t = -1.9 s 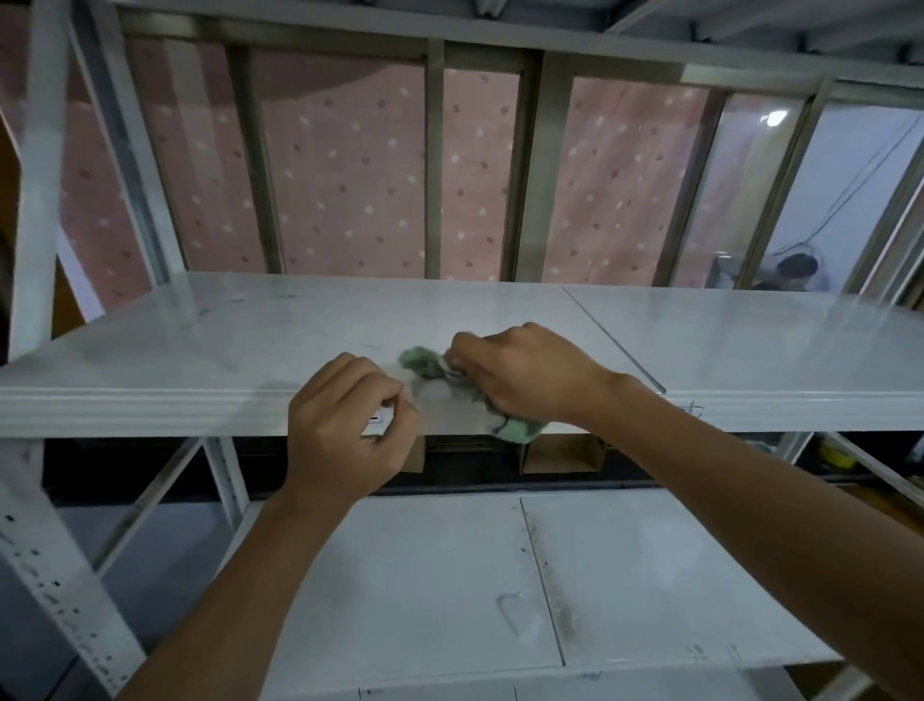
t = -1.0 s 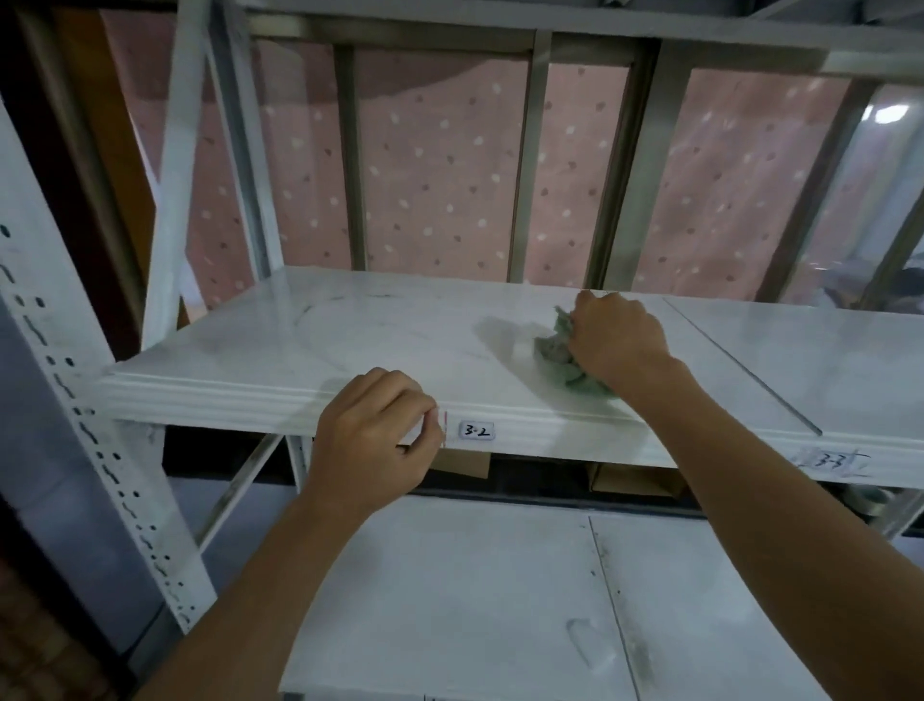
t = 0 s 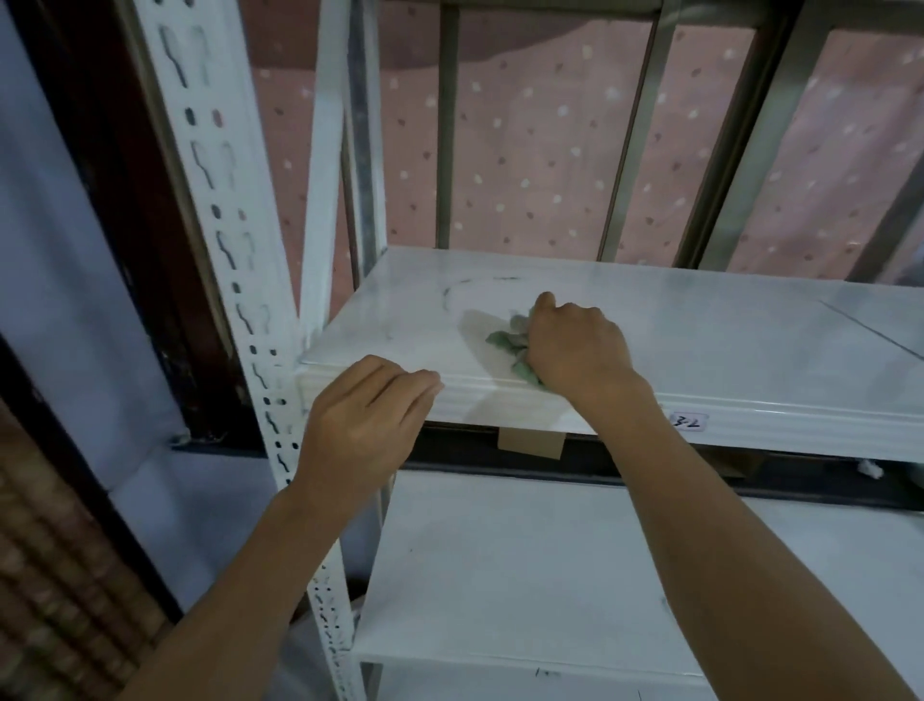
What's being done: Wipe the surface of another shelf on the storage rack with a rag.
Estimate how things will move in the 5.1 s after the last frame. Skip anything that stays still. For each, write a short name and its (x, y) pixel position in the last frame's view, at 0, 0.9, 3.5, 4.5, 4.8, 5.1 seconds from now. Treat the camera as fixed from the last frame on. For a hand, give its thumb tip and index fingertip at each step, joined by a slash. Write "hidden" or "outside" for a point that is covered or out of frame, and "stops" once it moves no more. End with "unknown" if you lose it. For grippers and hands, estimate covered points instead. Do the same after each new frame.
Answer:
green rag: (518, 350) (567, 291) (385, 354) (417, 343) (496, 371) (649, 392)
left hand: (420, 375)/(414, 376) (421, 365)/(416, 376) (356, 342)/(352, 335) (448, 336)/(434, 335) (586, 332)/(553, 324) (678, 383)/(690, 388)
right hand: (540, 336)/(547, 319) (579, 274)/(593, 271) (357, 325)/(337, 315) (618, 313)/(624, 317) (701, 316)/(704, 332) (744, 325)/(755, 337)

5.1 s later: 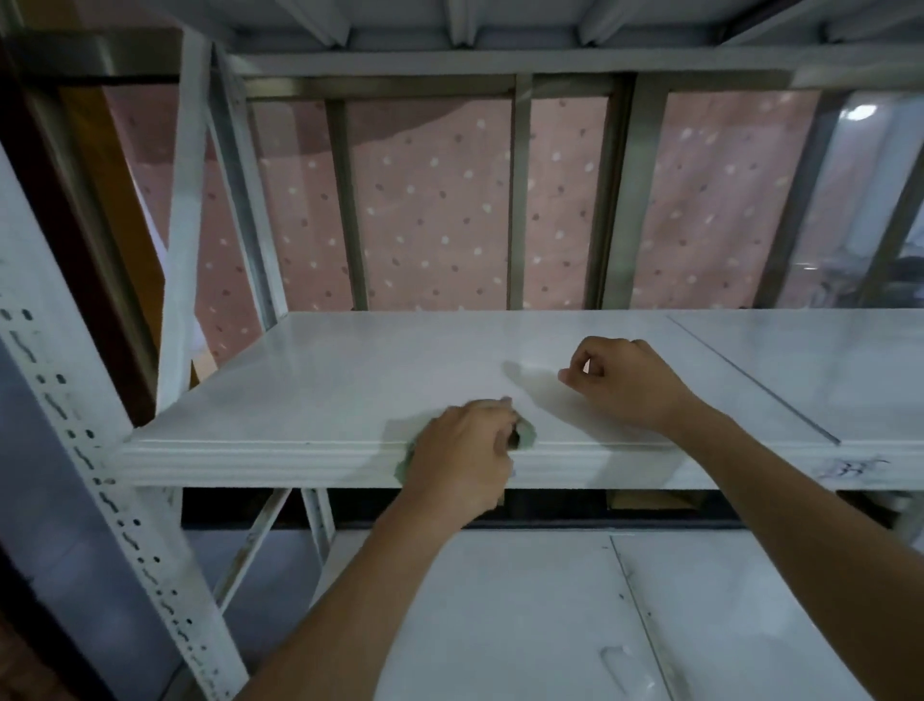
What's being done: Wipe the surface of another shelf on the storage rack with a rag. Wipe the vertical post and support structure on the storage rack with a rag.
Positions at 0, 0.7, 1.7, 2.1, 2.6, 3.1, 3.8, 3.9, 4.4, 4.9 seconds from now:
green rag: (465, 441) (632, 457) (713, 408) (703, 399) (352, 403) (162, 436) (358, 355) (417, 367) (686, 374) (671, 381)
left hand: (488, 430)/(507, 434) (583, 504)/(639, 420) (649, 450)/(640, 450) (547, 441)/(537, 453) (291, 435)/(283, 446) (101, 431)/(73, 420) (321, 412)/(319, 422) (431, 406)/(421, 421) (705, 420)/(711, 413) (640, 428)/(624, 448)
right hand: (561, 367)/(575, 378) (617, 377)/(603, 415) (696, 386)/(707, 386) (707, 381)/(722, 384) (362, 398)/(365, 381) (129, 391)/(148, 399) (334, 315)/(346, 312) (406, 330)/(415, 327) (691, 337)/(709, 329) (683, 359)/(682, 348)

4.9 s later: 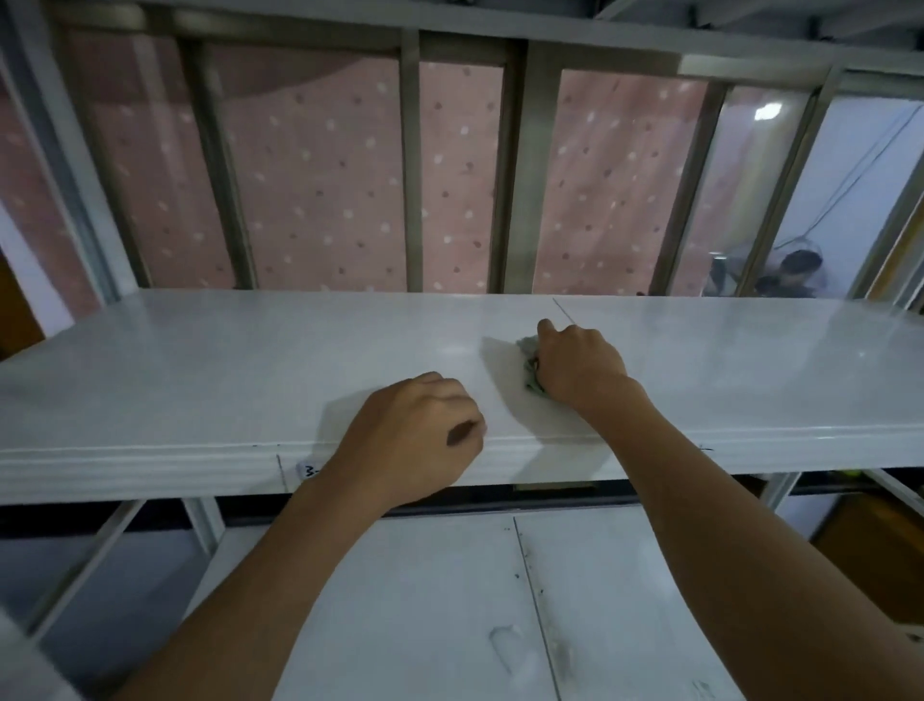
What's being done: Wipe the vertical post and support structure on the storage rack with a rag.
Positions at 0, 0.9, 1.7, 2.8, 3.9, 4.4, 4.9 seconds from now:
green rag: (534, 369) (66, 390) outside (334, 455) (595, 353) (531, 324) (415, 296)
left hand: (474, 422)/(463, 442) outside/(2, 412) outside (296, 383)/(306, 391) (508, 409)/(499, 407) (409, 392)/(406, 385) (245, 394)/(243, 397)
right hand: (544, 346)/(548, 335) (80, 387)/(86, 347) outside (322, 414)/(314, 385) (605, 343)/(620, 327) (529, 302)/(536, 301) (412, 288)/(436, 276)

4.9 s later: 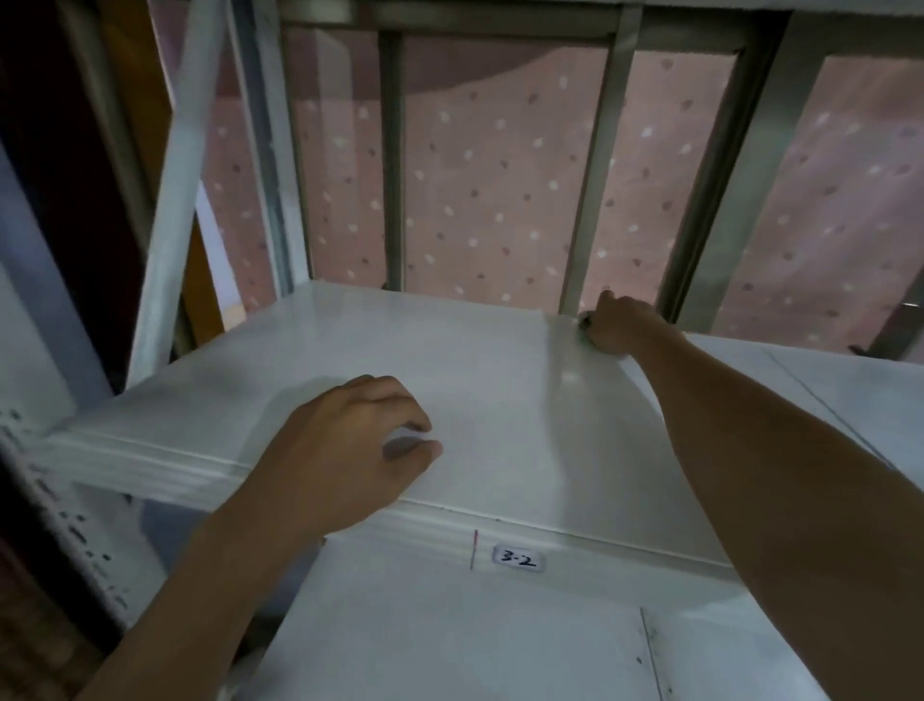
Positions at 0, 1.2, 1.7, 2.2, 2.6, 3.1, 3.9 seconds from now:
green rag: (586, 324) (190, 434) (198, 492) (500, 522) (827, 540) (806, 433) (654, 489)
left hand: (439, 441)/(424, 435) (103, 408)/(118, 413) (116, 436)/(145, 412) (447, 459)/(467, 464) (698, 516)/(717, 523) (628, 497)/(632, 512) (442, 455)/(450, 450)
right hand: (587, 315)/(614, 303) (152, 415)/(176, 403) (195, 478)/(214, 453) (525, 498)/(523, 473) (853, 504)/(882, 513) (820, 412)/(835, 410) (668, 466)/(687, 459)

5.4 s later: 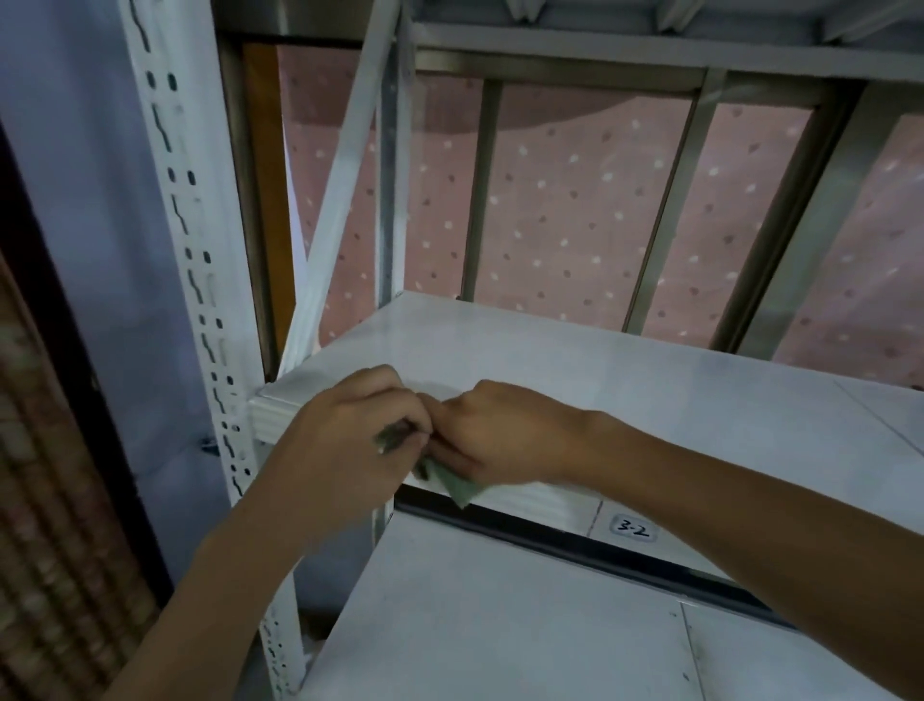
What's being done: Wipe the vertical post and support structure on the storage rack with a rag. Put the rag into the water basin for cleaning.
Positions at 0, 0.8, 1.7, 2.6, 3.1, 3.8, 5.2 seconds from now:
green rag: (433, 463) (645, 490) outside (655, 492) (438, 436) (251, 389) outside
left hand: (420, 435)/(420, 435) (617, 453)/(632, 454) (901, 558)/(888, 523) (555, 464)/(530, 444) (401, 435)/(375, 414) (242, 430)/(197, 401) outside
right hand: (424, 438)/(429, 418) (654, 446)/(667, 442) outside (685, 482)/(687, 464) (464, 425)/(468, 410) (288, 378)/(286, 363) outside

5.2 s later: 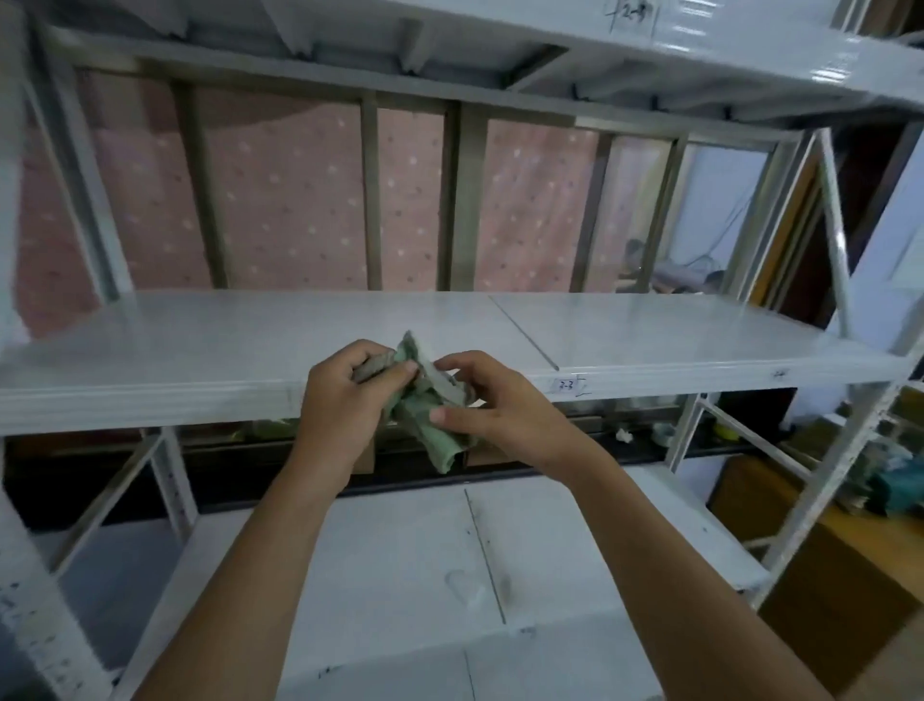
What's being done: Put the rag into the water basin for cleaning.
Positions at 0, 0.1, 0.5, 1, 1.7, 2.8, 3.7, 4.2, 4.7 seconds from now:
green rag: (420, 400) (462, 409) (574, 369) (577, 309) (622, 316) (645, 330) (615, 318) (643, 332) (779, 361)
left hand: (414, 364)/(405, 381) (449, 367)/(439, 384) (561, 317)/(557, 331) (551, 286)/(557, 289) (588, 304)/(609, 304) (639, 287)/(635, 290) (570, 289)/(574, 288) (601, 300)/(599, 297) (736, 330)/(739, 329)
right hand: (431, 411)/(436, 373) (472, 401)/(472, 381) (606, 375)/(583, 369) (614, 313)/(620, 308) (662, 316)/(673, 302) (690, 307)/(668, 294) (664, 281)/(651, 286) (696, 292)/(690, 300) (838, 330)/(827, 336)

